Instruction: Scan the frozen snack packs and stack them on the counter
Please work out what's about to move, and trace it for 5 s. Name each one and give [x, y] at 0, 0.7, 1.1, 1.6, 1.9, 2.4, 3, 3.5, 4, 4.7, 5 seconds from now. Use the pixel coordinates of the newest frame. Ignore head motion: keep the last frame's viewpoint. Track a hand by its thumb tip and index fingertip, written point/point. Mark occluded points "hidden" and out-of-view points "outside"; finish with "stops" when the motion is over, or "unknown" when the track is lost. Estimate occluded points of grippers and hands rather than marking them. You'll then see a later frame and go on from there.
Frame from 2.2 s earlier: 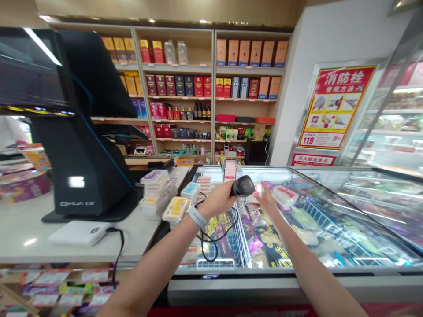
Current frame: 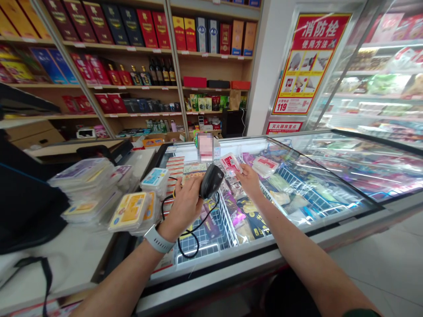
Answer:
black corded barcode scanner: [211, 181] [213, 181] [215, 183] [214, 182] [214, 182] [218, 177] [219, 179] [217, 180] stops
red-label snack pack: [230, 164] [231, 165] [230, 166] [229, 166] [229, 166] [235, 163] [236, 163] [233, 167] [251, 168] [253, 170] [249, 171]
left hand: [199, 195]/[207, 179] [200, 195]/[207, 179] [202, 196]/[209, 178] [201, 197]/[208, 177] [201, 196]/[209, 177] [207, 192]/[212, 172] [211, 194]/[213, 175] [209, 195]/[211, 176] stops
right hand: [235, 171]/[235, 167] [235, 171]/[234, 166] [234, 171]/[233, 166] [234, 173]/[232, 167] [234, 173]/[231, 166] [237, 170]/[236, 164] [240, 171]/[239, 165] [237, 173]/[236, 167] [261, 175]/[257, 169] [254, 178]/[253, 171] [251, 176]/[253, 168]

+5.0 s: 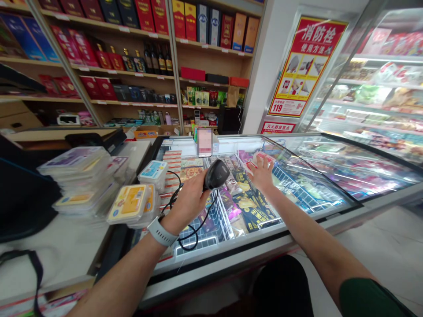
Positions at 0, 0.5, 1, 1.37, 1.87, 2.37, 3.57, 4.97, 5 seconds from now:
blue-label snack pack: [153, 171] [153, 171] [153, 171] [153, 171] [156, 172] [199, 164] [237, 163] [237, 160] [237, 160]
right hand: [248, 173]/[250, 166] [229, 172]/[228, 161] [187, 172]/[181, 161] [171, 172]/[155, 165] [171, 172]/[160, 167] [208, 165]/[202, 159] [241, 167]/[242, 160] [243, 163]/[243, 162] [243, 163]/[244, 162]

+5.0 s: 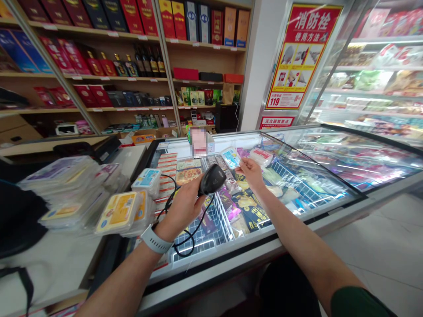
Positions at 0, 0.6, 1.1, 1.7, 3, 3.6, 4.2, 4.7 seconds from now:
blue-label snack pack: [231, 158] [232, 159] [231, 158] [232, 158] [234, 156] [254, 157] [249, 164] [249, 164]
right hand: [239, 162]/[240, 160] [239, 162]/[239, 160] [239, 162]/[239, 160] [240, 161]/[240, 160] [241, 161]/[241, 159] [256, 162]/[255, 158] [250, 170]/[250, 167] [251, 169]/[250, 166]

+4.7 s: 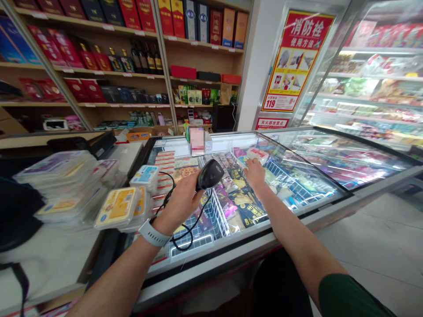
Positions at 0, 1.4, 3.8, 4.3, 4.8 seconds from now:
blue-label snack pack: [145, 175] [145, 175] hidden [162, 172] hidden
right hand: [247, 168]/[246, 164] [230, 167]/[233, 156] unknown

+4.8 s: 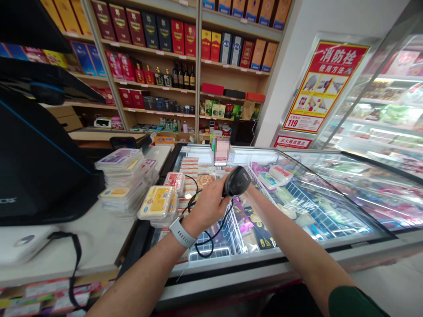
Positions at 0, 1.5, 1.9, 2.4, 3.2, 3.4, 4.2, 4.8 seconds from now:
blue-label snack pack: hidden [250, 181] [249, 183] [249, 181] [252, 176] [255, 177] [262, 168] [260, 168]

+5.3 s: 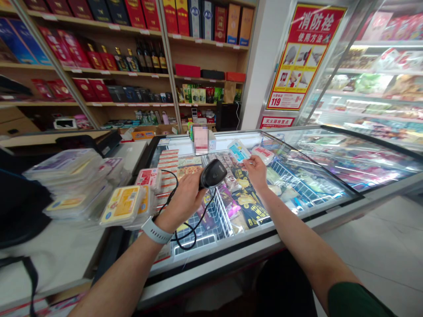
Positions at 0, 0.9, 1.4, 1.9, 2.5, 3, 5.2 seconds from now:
blue-label snack pack: [239, 151] [245, 152] [251, 158] [249, 158] stops
left hand: [205, 187]/[208, 170] [205, 187]/[208, 170] [205, 187]/[207, 170] [205, 186]/[207, 169] [205, 186]/[207, 168] [204, 185]/[206, 168] [201, 185]/[205, 162]
right hand: [243, 160]/[247, 159] [252, 158]/[255, 156] [261, 165]/[257, 160] [252, 166]/[251, 161] [251, 165]/[251, 160] [242, 167]/[242, 161] unknown

